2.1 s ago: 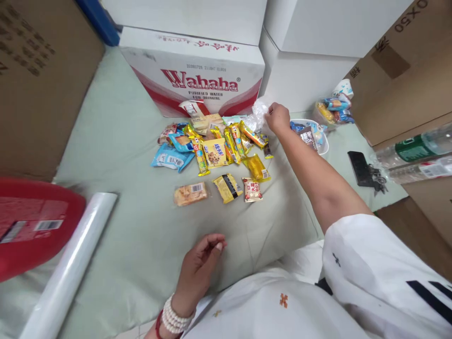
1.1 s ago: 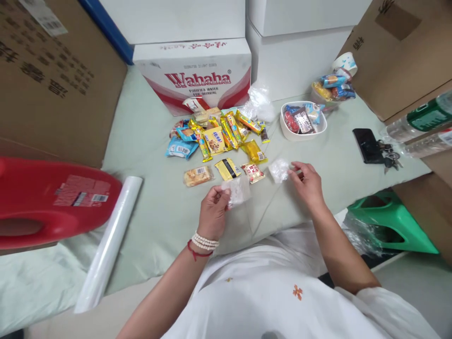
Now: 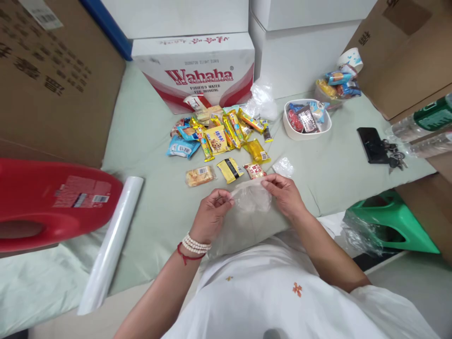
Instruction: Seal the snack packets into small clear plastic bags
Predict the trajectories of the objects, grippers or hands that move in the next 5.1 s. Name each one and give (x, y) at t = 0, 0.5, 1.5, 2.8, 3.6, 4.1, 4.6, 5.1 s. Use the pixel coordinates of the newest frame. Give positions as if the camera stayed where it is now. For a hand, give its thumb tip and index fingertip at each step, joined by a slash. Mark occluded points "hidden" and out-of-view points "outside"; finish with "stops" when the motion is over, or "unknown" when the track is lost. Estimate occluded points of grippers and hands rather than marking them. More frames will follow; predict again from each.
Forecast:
clear plastic bag: (250, 197) (240, 181) (241, 201) (243, 208) (235, 214) (236, 213) (247, 205) (236, 217)
left hand: (238, 201)/(231, 198) (212, 194)/(208, 195) (232, 209)/(228, 205) (241, 196)/(244, 201) (210, 196)/(207, 198) (200, 216)/(185, 199) (220, 210)/(217, 226) (230, 219)/(231, 202)
right hand: (262, 182)/(262, 183) (277, 177)/(280, 179) (257, 203)/(261, 205) (255, 195)/(256, 198) (271, 178)/(271, 182) (269, 196)/(270, 183) (279, 202)/(279, 189) (226, 145)/(219, 134)

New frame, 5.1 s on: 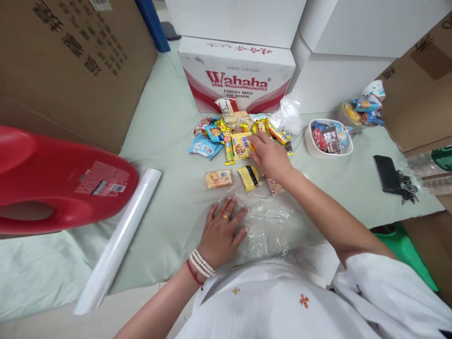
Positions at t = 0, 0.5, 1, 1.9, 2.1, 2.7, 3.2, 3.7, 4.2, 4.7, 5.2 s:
clear plastic bag: (267, 224) (267, 224) (267, 224) (267, 224) (267, 224) (266, 207) (260, 209) (247, 213) (268, 205) (270, 208) (255, 206)
yellow snack packet with black stripe: (249, 177) (249, 177) (245, 174) (257, 217) (263, 214) (263, 214) (263, 214) (258, 214) (266, 204) (270, 209) (257, 207)
yellow cookie packet with blue lettering: (242, 145) (253, 161) (250, 182) (247, 211) (330, 125) stops
left hand: (244, 228)/(247, 210) (244, 239)/(243, 213) (244, 241)/(243, 215) (228, 247)/(236, 221) (228, 267)/(245, 248) (232, 210)/(227, 216) (230, 204)/(215, 183) (220, 209)/(222, 206) (262, 216)/(269, 217) (264, 209)/(266, 204) (256, 210)/(258, 198)
right hand: (254, 153)/(247, 141) (257, 168)/(256, 162) (241, 177)/(255, 167) (263, 235)/(254, 204) (292, 268)/(279, 236) (292, 204)/(293, 210) (260, 187)/(255, 180) (271, 225)/(253, 222) (273, 229)/(260, 230) (284, 206)/(283, 204) (262, 208)/(258, 213)

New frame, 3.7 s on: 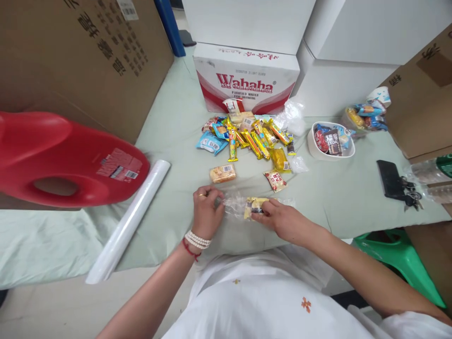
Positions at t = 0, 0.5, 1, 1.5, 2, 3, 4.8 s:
clear plastic bag: (246, 206) (268, 199) (272, 203) (258, 201) (254, 198) (327, 124) (348, 116)
yellow snack packet with black stripe: (256, 208) (264, 198) (268, 204) (256, 201) (250, 197) (325, 125) hidden
clear tub of colorful snacks: (364, 119) (364, 119) (364, 119) (364, 119) (364, 119) (364, 119) (377, 102)
left hand: (221, 201)/(223, 198) (260, 209)/(266, 211) (263, 204)/(265, 200) (256, 204)/(258, 194) (255, 195)/(252, 193) (233, 214)/(228, 209) unknown
right hand: (269, 220)/(251, 216) (270, 223)/(258, 223) (283, 203)/(282, 201) (261, 202)/(257, 206) (255, 219)/(255, 196) (325, 117)/(331, 122) (374, 112)/(378, 109)

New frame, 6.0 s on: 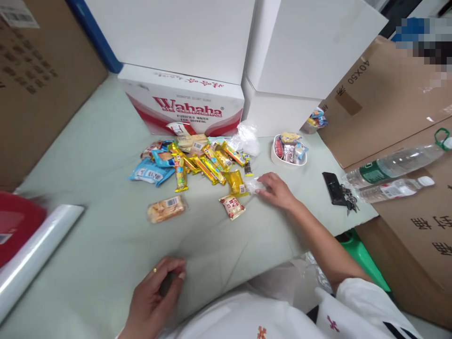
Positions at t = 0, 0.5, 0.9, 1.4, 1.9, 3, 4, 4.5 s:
clear plastic bag: (254, 186) (236, 227) (240, 238) (225, 237) (226, 239) (226, 236) (235, 241) (225, 234)
left hand: (183, 273)/(184, 268) (238, 238)/(233, 235) (223, 243)/(220, 245) (224, 249)/(218, 252) (221, 253)/(215, 255) (220, 236)/(217, 231) (220, 248)/(224, 248) (202, 243)/(202, 225)
right hand: (259, 189)/(257, 183) (241, 229)/(239, 229) (257, 225)/(259, 228) (227, 244)/(230, 243) (234, 240)/(236, 244) (241, 264)/(234, 268) (271, 211)/(263, 220) (240, 227)/(243, 231)

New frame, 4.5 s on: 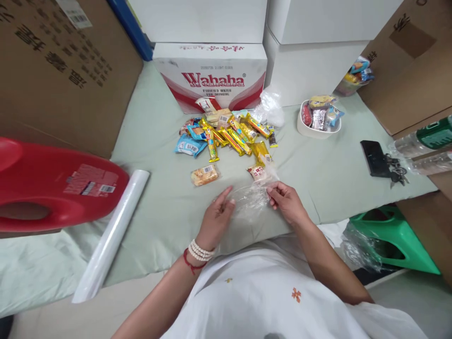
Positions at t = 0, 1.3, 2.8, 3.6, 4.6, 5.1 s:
clear plastic bag: (253, 195) (241, 207) (235, 213) (249, 209) (235, 213) (240, 199)
tan cracker packet with barcode: (205, 175) (205, 175) (205, 175) (205, 175) (243, 197) (246, 194)
left hand: (235, 199)/(233, 187) (233, 190)/(233, 191) (208, 208)/(199, 201) (239, 225)/(237, 198) (215, 217)/(220, 194) (216, 223)/(222, 224)
right hand: (266, 188)/(269, 193) (268, 182)/(266, 184) (260, 193)/(262, 183) (268, 167)/(268, 164) (254, 207)/(245, 189) (276, 219)/(269, 221)

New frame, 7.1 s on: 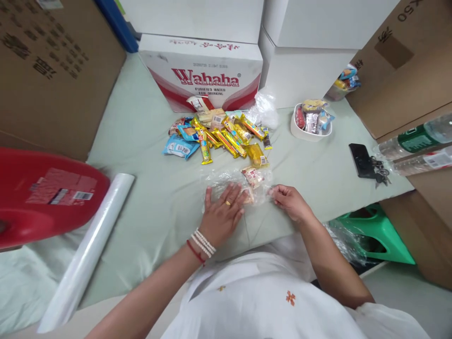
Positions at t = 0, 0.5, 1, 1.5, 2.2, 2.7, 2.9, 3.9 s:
clear plastic bag: (244, 186) (239, 185) (247, 185) (248, 189) (252, 187) (244, 193) (233, 191) (252, 197)
tan cracker packet with barcode: (246, 197) (246, 197) (246, 197) (246, 197) (246, 197) (246, 199) (234, 195) (246, 197)
left hand: (242, 212)/(253, 197) (238, 209)/(245, 191) (238, 208)/(245, 191) (239, 210)/(247, 191) (243, 212)/(248, 191) (237, 203)/(246, 193) (231, 206)/(241, 202) (247, 206)/(249, 193)
right hand: (267, 192)/(274, 198) (269, 184)/(270, 186) (278, 175)/(282, 176) (297, 184)/(298, 181) (296, 178)/(296, 180) (241, 178)/(240, 181) (244, 204)/(233, 200) (264, 204)/(260, 197)

